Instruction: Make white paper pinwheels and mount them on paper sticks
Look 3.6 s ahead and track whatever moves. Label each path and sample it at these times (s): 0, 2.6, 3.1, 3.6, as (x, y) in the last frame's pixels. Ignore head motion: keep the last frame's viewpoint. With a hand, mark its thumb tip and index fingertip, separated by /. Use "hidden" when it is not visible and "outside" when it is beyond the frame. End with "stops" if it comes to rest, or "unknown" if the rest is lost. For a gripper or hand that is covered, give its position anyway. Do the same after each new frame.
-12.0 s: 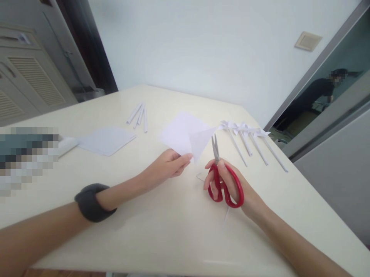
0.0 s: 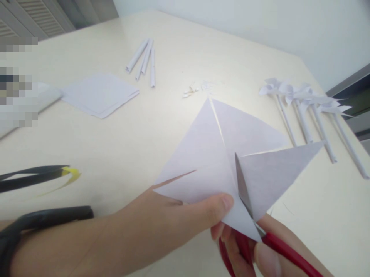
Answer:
white paper square with diagonal slits: (228, 163) hidden (222, 173) (222, 176)

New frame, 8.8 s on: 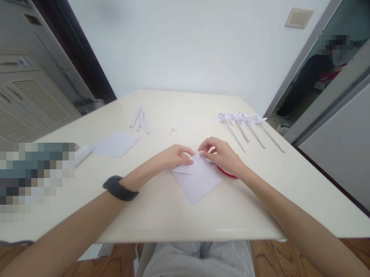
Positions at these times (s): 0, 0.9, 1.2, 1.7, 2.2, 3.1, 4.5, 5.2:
white paper square with diagonal slits: (197, 177) (194, 180) (194, 182) stops
left hand: (196, 164)/(197, 161) (199, 157)/(200, 160) (199, 158)/(200, 162) (200, 160)/(199, 164) (199, 162)/(199, 164) (201, 162)/(198, 165) (200, 162)/(197, 167) (198, 161)/(197, 166)
right hand: (204, 154)/(200, 152) (204, 154)/(202, 156) (202, 159)/(202, 159) (202, 160)/(203, 160) (204, 160)/(203, 162) (202, 162)/(203, 163) (200, 162)/(202, 164) (202, 159)/(201, 163)

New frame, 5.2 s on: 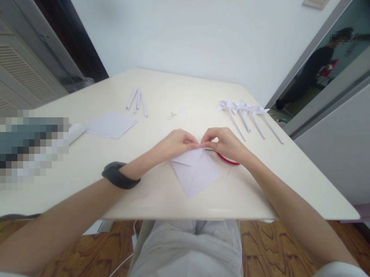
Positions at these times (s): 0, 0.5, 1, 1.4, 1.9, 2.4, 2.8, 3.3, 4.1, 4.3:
white paper square with diagonal slits: (194, 168) (194, 166) (195, 168) (195, 167) (194, 168) (195, 167) (196, 167) (202, 174) (207, 157) (207, 158)
left hand: (200, 146)/(197, 151) (199, 145)/(196, 150) (202, 145)/(196, 151) (203, 146)/(197, 151) (200, 147)/(198, 152) (200, 146)/(198, 151) (201, 147)/(201, 149) (203, 150)/(205, 152) (205, 152)/(207, 152) (205, 152)/(206, 154)
right hand: (204, 144)/(202, 148) (201, 145)/(203, 147) (202, 144)/(204, 147) (203, 145)/(203, 148) (205, 144)/(204, 149) (205, 147)/(204, 149) (208, 145)/(204, 149) (209, 151)/(209, 155) stops

